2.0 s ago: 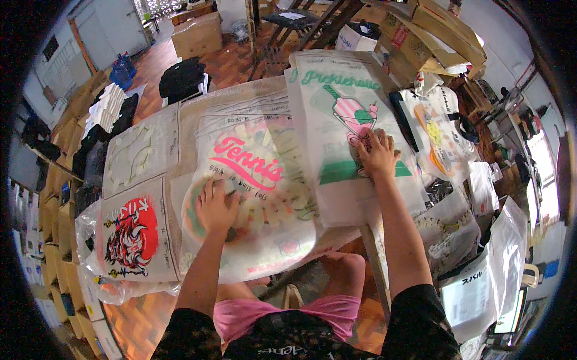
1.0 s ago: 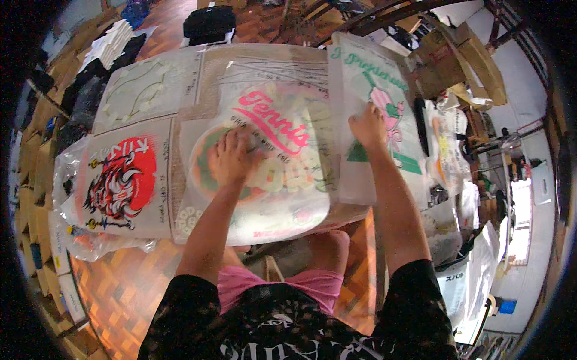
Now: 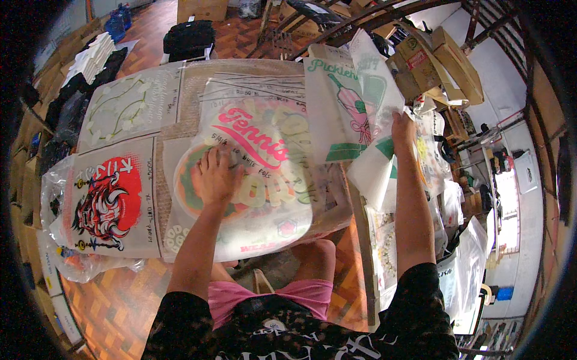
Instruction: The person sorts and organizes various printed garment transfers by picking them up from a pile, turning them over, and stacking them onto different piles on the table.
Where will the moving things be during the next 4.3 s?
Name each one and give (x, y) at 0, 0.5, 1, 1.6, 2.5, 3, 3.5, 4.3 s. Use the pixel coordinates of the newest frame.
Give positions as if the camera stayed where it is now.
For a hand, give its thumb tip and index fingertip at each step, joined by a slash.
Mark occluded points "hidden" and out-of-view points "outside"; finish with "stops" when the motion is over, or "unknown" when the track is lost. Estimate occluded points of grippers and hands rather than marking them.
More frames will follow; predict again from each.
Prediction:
Pickleholic cocktail transfer sheet: (379, 112) (408, 117) (424, 125) (412, 132) (385, 118) (368, 131) (363, 130) (358, 132)
right hand: (394, 111)/(397, 114) (435, 122)/(435, 122) (456, 125)/(453, 121) (449, 117)/(445, 113) (408, 105)/(401, 105) (347, 119)/(355, 108) (321, 148)/(319, 122) (325, 143)/(324, 132)

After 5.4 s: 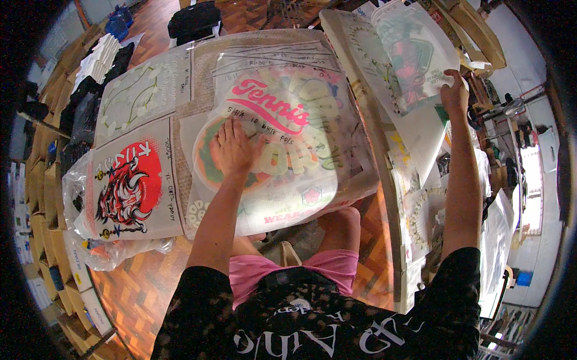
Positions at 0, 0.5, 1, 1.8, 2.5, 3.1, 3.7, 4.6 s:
Pickleholic cocktail transfer sheet: (417, 76) (405, 84) (381, 97) (385, 99) stops
second Pickleholic cocktail transfer sheet: (410, 81) (397, 85) hidden hidden hidden hidden hidden hidden
pink Tennis transfer sheet: (268, 108) (268, 108) (268, 108) (270, 110) (293, 124) (463, 123) (462, 133) (462, 133)
left hand: (260, 138)/(235, 118) (260, 138)/(240, 119) (262, 138)/(244, 118) (252, 135)/(245, 123) (263, 161)/(265, 155) (261, 173)/(245, 151) (257, 172)/(237, 153) (221, 163)/(208, 152)
right hand: (447, 87)/(447, 72) (426, 83)/(426, 68) (348, 112)/(339, 97) (365, 113)/(372, 94) (331, 132)/(329, 130) (468, 147)/(470, 145) (539, 184)/(535, 162) unknown

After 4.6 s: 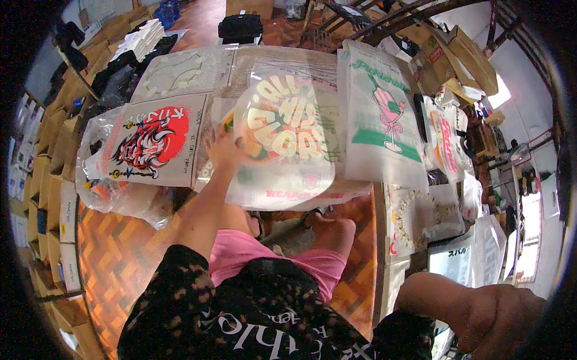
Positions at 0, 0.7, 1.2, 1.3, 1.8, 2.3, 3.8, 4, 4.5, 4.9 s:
All For His Glory transfer sheet: (281, 137) (246, 139) (244, 161) (241, 163) (251, 174) (441, 208) (460, 272) stops
Sinigang Gang transfer sheet: (275, 129) (275, 129) (275, 129) (275, 129) (275, 129) hidden (283, 133) (284, 131) (228, 139) (235, 144)
left hand: (239, 139)/(230, 128) (184, 140)/(181, 134) (187, 174)/(183, 169) (185, 177)/(184, 172) (185, 197)/(173, 178) (368, 164)/(363, 109) (236, 152)/(235, 139) (230, 149)/(230, 136) (170, 175)/(167, 164) (191, 209)/(189, 196)

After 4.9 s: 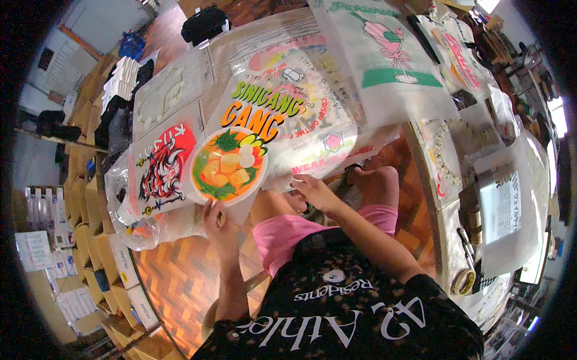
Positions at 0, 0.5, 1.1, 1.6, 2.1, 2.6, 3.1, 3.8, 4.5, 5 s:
Sinigang Gang transfer sheet: (245, 135) (261, 150) (272, 152) (225, 125) (167, 84) stops
cartoon chicken bucket transfer sheet: (293, 103) (293, 103) (293, 103) (293, 103) (279, 100) (285, 101) (261, 106) (301, 105) (460, 64) (460, 60)
left hand: (227, 215)/(220, 204) (282, 230)/(280, 215) (254, 192)/(226, 180) (168, 130)/(168, 115) (146, 75)/(147, 66) (263, 116)/(252, 107) (244, 125)/(245, 125) (268, 153)/(267, 138) (270, 139)/(249, 124) (267, 128)/(258, 116)
right hand: (292, 185)/(291, 181) (290, 184)/(291, 171) (313, 180)/(315, 166) (312, 144)/(310, 143) (314, 141)/(313, 145) (314, 142)/(311, 144) (362, 182)/(357, 181) (348, 113)/(340, 107) (481, 83)/(480, 82) (485, 58)/(486, 56)

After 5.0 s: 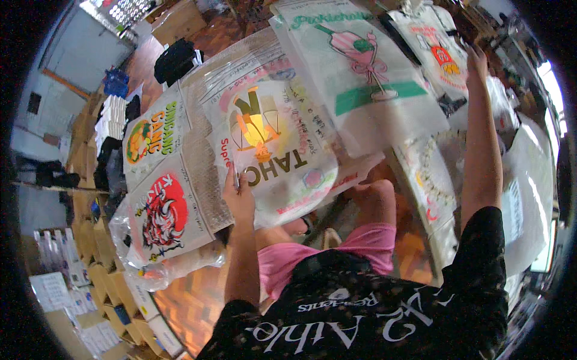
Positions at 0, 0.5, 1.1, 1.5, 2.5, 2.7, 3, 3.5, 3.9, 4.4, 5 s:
cartoon chicken bucket transfer sheet: (442, 56) (455, 68) hidden hidden hidden hidden hidden hidden hidden hidden hidden
Taho vendor transfer sheet: (258, 137) (262, 163) (431, 32) (441, 56) (467, 70) (467, 70) (467, 70) hidden hidden hidden hidden
Fried Chicken Supremacy transfer sheet: hidden (281, 138) (281, 138) (281, 138) (243, 152) (313, 87) (442, 33) (431, 51) (437, 55) stops
yellow ring Freediver transfer sheets: hidden hidden hidden hidden hidden (264, 129) (264, 129) (264, 129) (267, 143) (273, 158) (268, 155)
left hand: (245, 175)/(235, 163) (263, 200)/(245, 188) (257, 169)/(232, 160) (258, 173)/(243, 159) (239, 204)/(224, 187) (250, 181)/(233, 166) (262, 178)/(242, 163) (258, 181)/(244, 168) (251, 180)/(244, 170) (242, 211)/(237, 200) (275, 228)/(260, 209)
right hand: (468, 48)/(470, 44) (292, 176)/(300, 159) (451, 55)/(469, 54) (464, 67)/(480, 69) (289, 144)/(283, 147) (366, 61)/(362, 59) (472, 61)/(469, 59) (459, 66)/(451, 59) (469, 89)/(459, 81) (321, 183)/(316, 182) (307, 149)/(301, 131)

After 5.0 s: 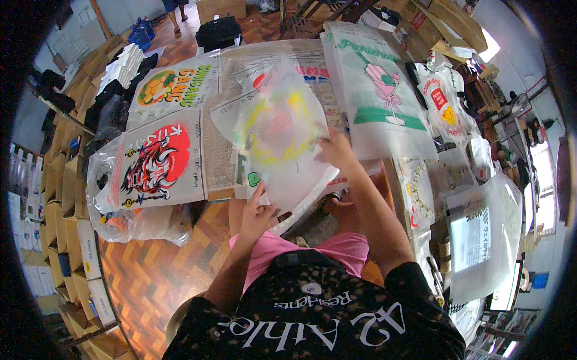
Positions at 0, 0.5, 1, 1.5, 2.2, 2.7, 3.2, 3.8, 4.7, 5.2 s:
yellow ring Freediver transfer sheets: (279, 139) (422, 76) (489, 219) (495, 226) (487, 210) (483, 226) stops
Coffee Please transfer sheet: (318, 122) (318, 122) (318, 122) (318, 122) (318, 122) (318, 122) (318, 122) (310, 123) (301, 131) (193, 101)
left hand: (271, 204)/(261, 182) (241, 173)/(233, 153) (241, 168)/(237, 152) (253, 167)/(248, 153) (272, 152)/(257, 136) (270, 153)/(260, 133) (276, 145)/(271, 131) (274, 163)/(270, 152) (291, 157)/(285, 153) (152, 101)/(150, 95)
right hand: (318, 142)/(318, 126) (502, 89)/(497, 85) (511, 242)/(511, 242) (518, 253)/(521, 247) (521, 169)/(531, 164) (400, 149)/(399, 138) (350, 178)/(350, 171) (307, 175)/(316, 156) (312, 182)/(313, 169) (306, 174)/(307, 169)

